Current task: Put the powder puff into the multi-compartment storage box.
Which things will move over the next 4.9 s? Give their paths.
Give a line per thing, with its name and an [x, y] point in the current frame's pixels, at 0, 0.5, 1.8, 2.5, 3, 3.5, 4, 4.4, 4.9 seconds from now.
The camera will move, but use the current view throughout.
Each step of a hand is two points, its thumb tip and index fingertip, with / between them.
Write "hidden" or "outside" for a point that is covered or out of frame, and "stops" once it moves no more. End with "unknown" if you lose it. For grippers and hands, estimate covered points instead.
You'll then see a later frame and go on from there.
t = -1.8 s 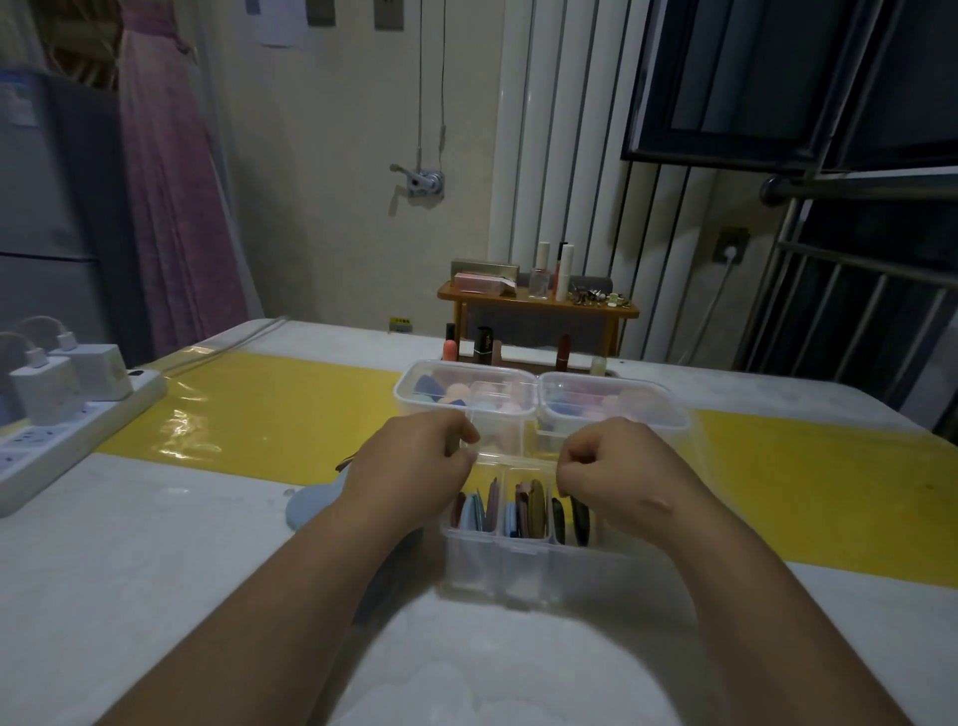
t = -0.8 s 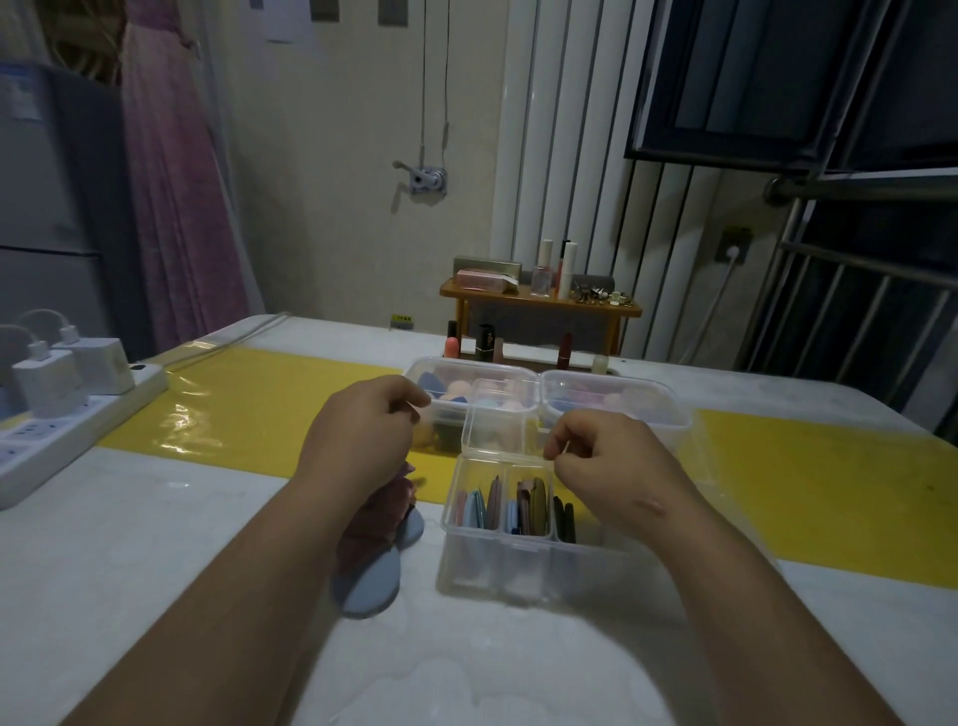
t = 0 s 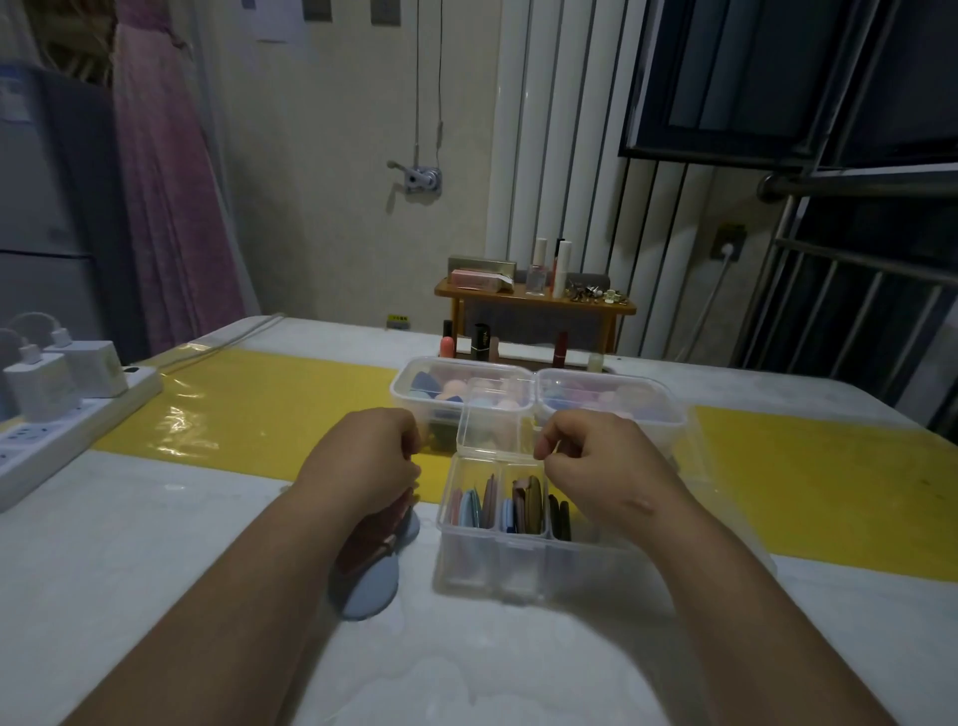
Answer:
clear multi-compartment storage box: [567, 549] [567, 549] [567, 549] [567, 549] [567, 549] [567, 549] [564, 546] [560, 544] [551, 540]
purple powder puff: hidden hidden [454, 404] [502, 411] [552, 436] [575, 502] [571, 518] [566, 517] [547, 506]
left hand: [414, 463]/[417, 450] [430, 433]/[440, 434] [428, 401]/[434, 388] [474, 413]/[480, 397] [470, 438]/[484, 429] [466, 434]/[472, 419] [463, 434]/[471, 419] [461, 430]/[470, 416] [441, 417]/[451, 412]
right hand: [544, 454]/[529, 455] [543, 455]/[526, 454] [538, 447]/[522, 444] [527, 432]/[513, 385] [566, 417]/[556, 416] [559, 456]/[558, 471] [554, 484]/[551, 483] [546, 480]/[547, 479] [531, 442]/[526, 446]

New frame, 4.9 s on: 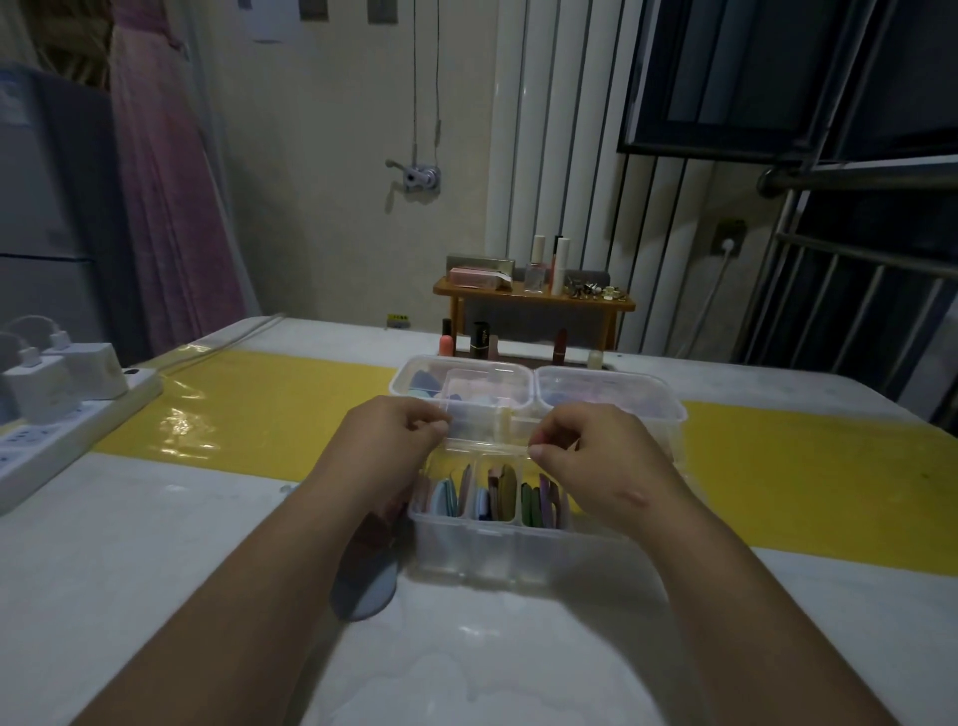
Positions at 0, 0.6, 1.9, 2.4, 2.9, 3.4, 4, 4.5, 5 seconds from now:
mauve-brown round powder puff: hidden hidden hidden [421, 395] [461, 398] [509, 421] [589, 496] [575, 508] [572, 508]
left hand: [440, 416]/[449, 410] [420, 460]/[409, 456] [416, 442]/[403, 457] [405, 388]/[406, 379] [436, 395]/[445, 385] [479, 420]/[496, 405] [447, 409]/[465, 406] [439, 410]/[457, 404] [376, 425]/[409, 417]
right hand: [529, 440]/[524, 444] [533, 439]/[529, 444] [528, 439]/[523, 443] [533, 435]/[527, 442] [530, 422]/[522, 415] [535, 415]/[521, 408] [581, 452]/[578, 470] [570, 471]/[559, 472] [564, 453]/[548, 458]

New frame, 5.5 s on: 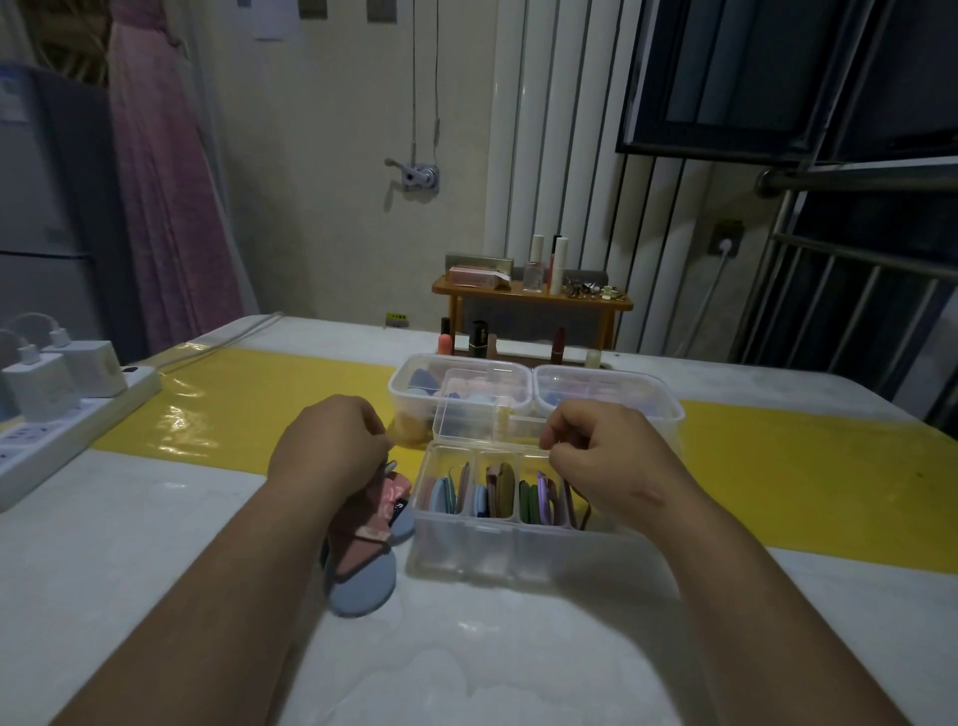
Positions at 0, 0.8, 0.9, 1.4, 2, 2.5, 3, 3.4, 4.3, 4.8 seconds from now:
blue round powder puff with ribbon: hidden [394, 406] [409, 402] [477, 404] [493, 411] [597, 455] [583, 504] [581, 512] stops
left hand: [386, 433]/[383, 435] [367, 398]/[373, 397] [387, 398]/[390, 397] [453, 404]/[451, 398] [468, 414]/[472, 404] [436, 437]/[435, 446] [437, 439]/[437, 441] [436, 437]/[438, 444] [407, 452]/[402, 440] [375, 424]/[369, 410]
right hand: [555, 448]/[538, 449] [553, 440]/[536, 442] [553, 437]/[536, 440] [537, 430]/[509, 384] [526, 406]/[507, 398] [593, 411]/[595, 433] [574, 466]/[571, 464] [572, 472]/[565, 484] [555, 448]/[537, 456] [554, 443]/[533, 451]

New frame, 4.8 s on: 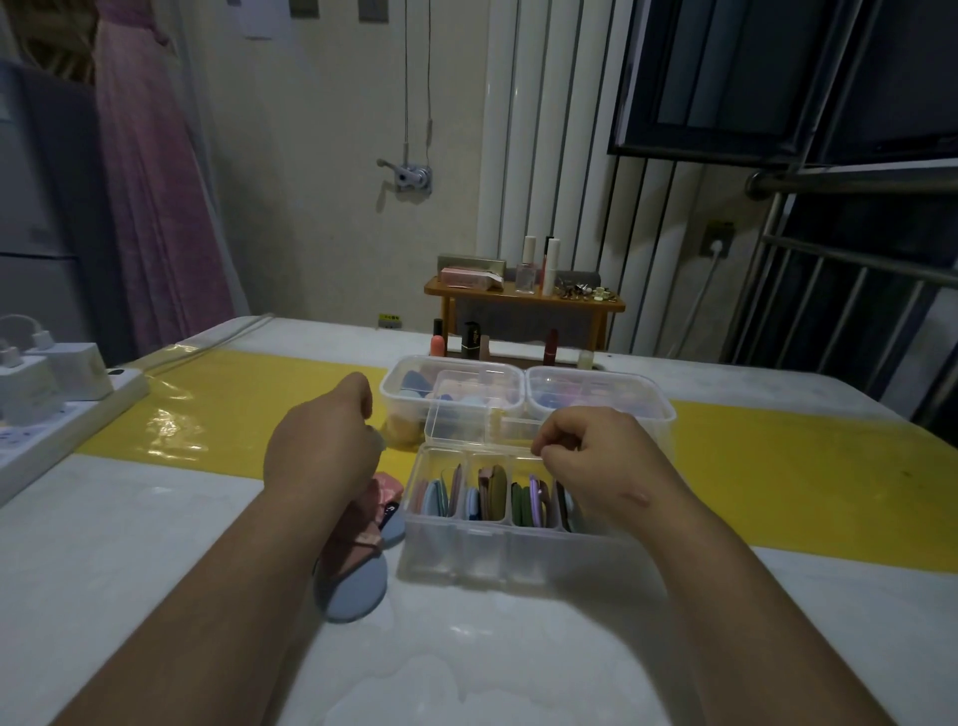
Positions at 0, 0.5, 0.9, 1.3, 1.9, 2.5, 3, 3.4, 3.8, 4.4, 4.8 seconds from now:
light blue heart-shaped powder puff: hidden [437, 399] [480, 410] [531, 416] [588, 477] [579, 506] [575, 512] [566, 513] [556, 508] stops
left hand: [366, 427]/[360, 413] [410, 391]/[426, 375] [451, 408]/[467, 391] [443, 428]/[462, 419] [433, 443]/[451, 429] [418, 441]/[438, 430] [420, 442]/[438, 431] [399, 431]/[417, 418] [373, 439]/[397, 429] [363, 479]/[392, 488] [365, 465]/[378, 474]
right hand: [546, 445]/[525, 453] [538, 427]/[523, 422] [525, 426]/[501, 401] [558, 406]/[538, 400] [576, 431]/[581, 455] [559, 461]/[559, 479] [565, 474]/[555, 473] [558, 464]/[550, 467] [566, 470]/[551, 471] [576, 442]/[555, 441] [556, 454]/[551, 450]

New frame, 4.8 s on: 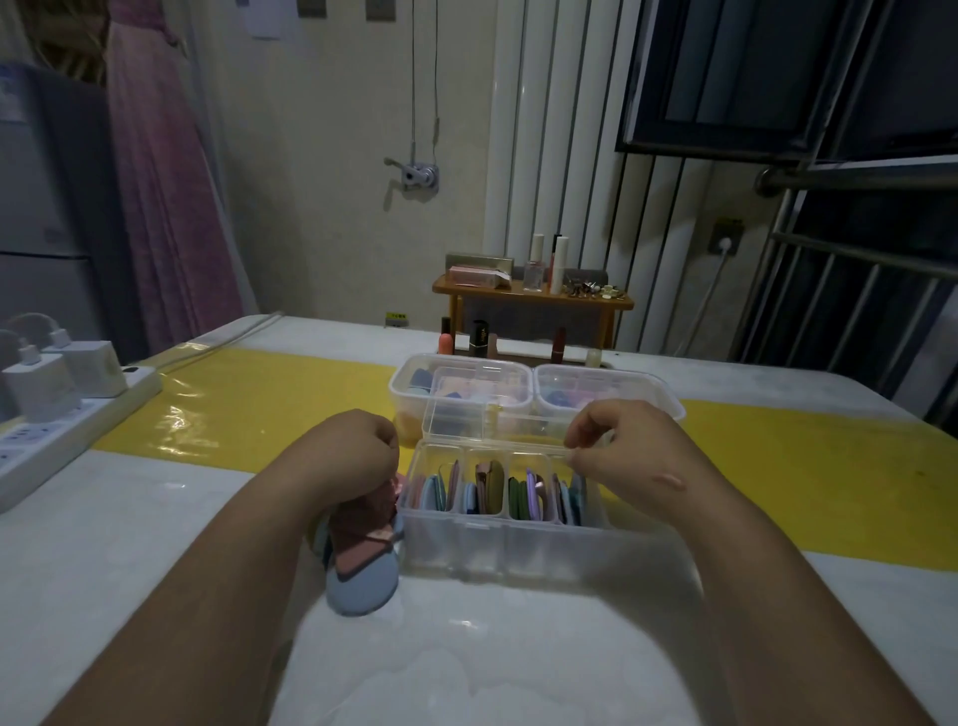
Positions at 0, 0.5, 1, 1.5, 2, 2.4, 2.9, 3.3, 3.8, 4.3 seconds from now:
pink patterned powder puff: [392, 486] [387, 461] [386, 410] [430, 403] [484, 413] [554, 411] [608, 474] [594, 504] stops
left hand: [375, 462]/[388, 471] [375, 425]/[385, 431] [372, 399]/[380, 380] [399, 408]/[403, 399] [458, 413]/[461, 407] [433, 411]/[444, 404] [414, 416]/[431, 409] [413, 416]/[432, 408] [398, 418]/[419, 409] [388, 439]/[404, 436]
right hand: [565, 451]/[560, 447] [515, 481]/[518, 451] [500, 468]/[511, 452] [510, 433]/[507, 428] [511, 416]/[505, 404] [578, 399]/[559, 396] [608, 436]/[603, 457] [588, 466]/[582, 468] [582, 460]/[577, 470] [549, 442]/[542, 452]

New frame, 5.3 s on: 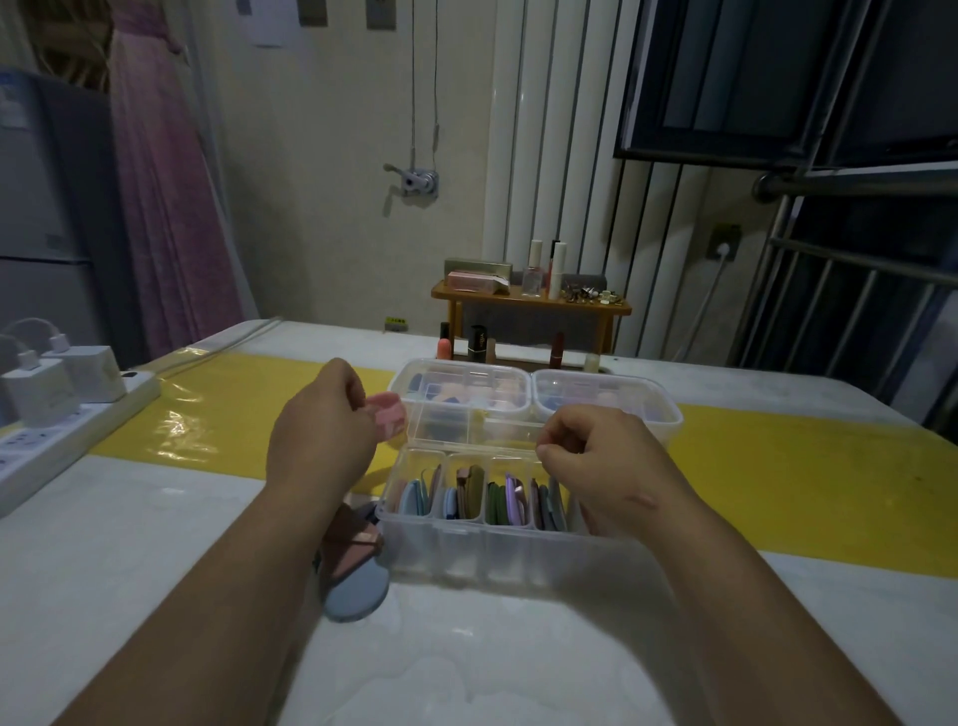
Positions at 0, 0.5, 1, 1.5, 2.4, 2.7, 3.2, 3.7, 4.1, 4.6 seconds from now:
pink patterned powder puff with ribbon: [383, 416] [424, 389] [479, 407] [555, 435] [604, 506] [601, 516] [598, 517] [598, 517] hidden hidden
left hand: [366, 402]/[360, 399] [394, 391]/[410, 383] [449, 411]/[462, 399] [462, 412]/[472, 405] [442, 411]/[451, 407] [441, 412]/[449, 410] [406, 423]/[436, 408] [370, 437]/[405, 427] [378, 433]/[405, 426] [364, 441]/[379, 440]
right hand: [543, 443]/[537, 454] [542, 436]/[532, 445] [525, 424]/[511, 403] [568, 422]/[555, 418] [582, 464]/[590, 485] [582, 476]/[581, 481] [587, 464]/[588, 476] [553, 443]/[552, 459] [533, 450]/[525, 461] [531, 448]/[521, 458]

